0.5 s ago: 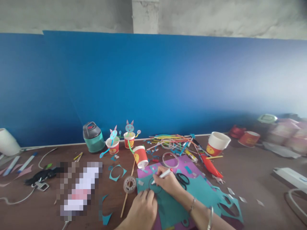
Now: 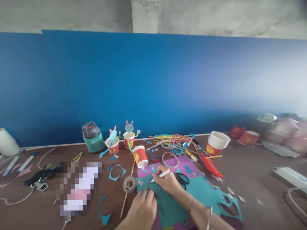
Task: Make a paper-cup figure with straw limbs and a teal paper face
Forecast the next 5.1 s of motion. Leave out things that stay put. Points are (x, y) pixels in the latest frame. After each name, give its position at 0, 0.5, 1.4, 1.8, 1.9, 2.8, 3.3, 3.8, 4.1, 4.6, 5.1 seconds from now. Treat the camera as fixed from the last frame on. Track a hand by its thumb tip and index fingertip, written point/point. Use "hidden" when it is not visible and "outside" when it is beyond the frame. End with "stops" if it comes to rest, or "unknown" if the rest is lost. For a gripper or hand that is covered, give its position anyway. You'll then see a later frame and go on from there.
right hand: (154, 174)/(158, 177) (156, 174)/(160, 177) (158, 177)/(161, 178) (156, 177)/(160, 178) (156, 177)/(160, 178) (158, 169)/(162, 174) (159, 174)/(163, 177) (158, 174)/(162, 177) (158, 173)/(163, 177) (161, 174)/(165, 176) (161, 176)/(164, 177)

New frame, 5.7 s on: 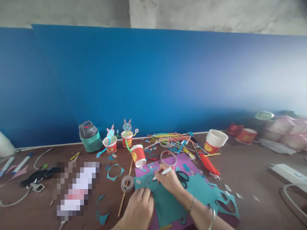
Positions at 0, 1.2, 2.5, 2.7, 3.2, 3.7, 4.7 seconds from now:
left hand: (149, 203)/(151, 203) (149, 200)/(151, 191) (149, 199)/(152, 193) stops

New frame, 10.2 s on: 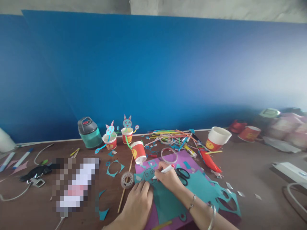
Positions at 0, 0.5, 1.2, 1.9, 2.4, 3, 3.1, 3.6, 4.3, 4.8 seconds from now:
right hand: (157, 171)/(160, 174) (157, 173)/(160, 175) (156, 171)/(159, 175) (156, 169)/(160, 174) stops

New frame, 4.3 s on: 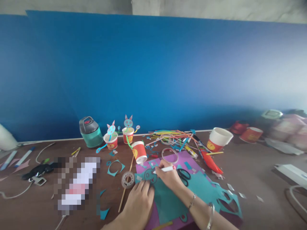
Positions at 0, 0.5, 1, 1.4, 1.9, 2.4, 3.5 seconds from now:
right hand: (157, 168)/(160, 173) (157, 167)/(160, 173) (157, 167)/(160, 172) (152, 170)/(155, 175) stops

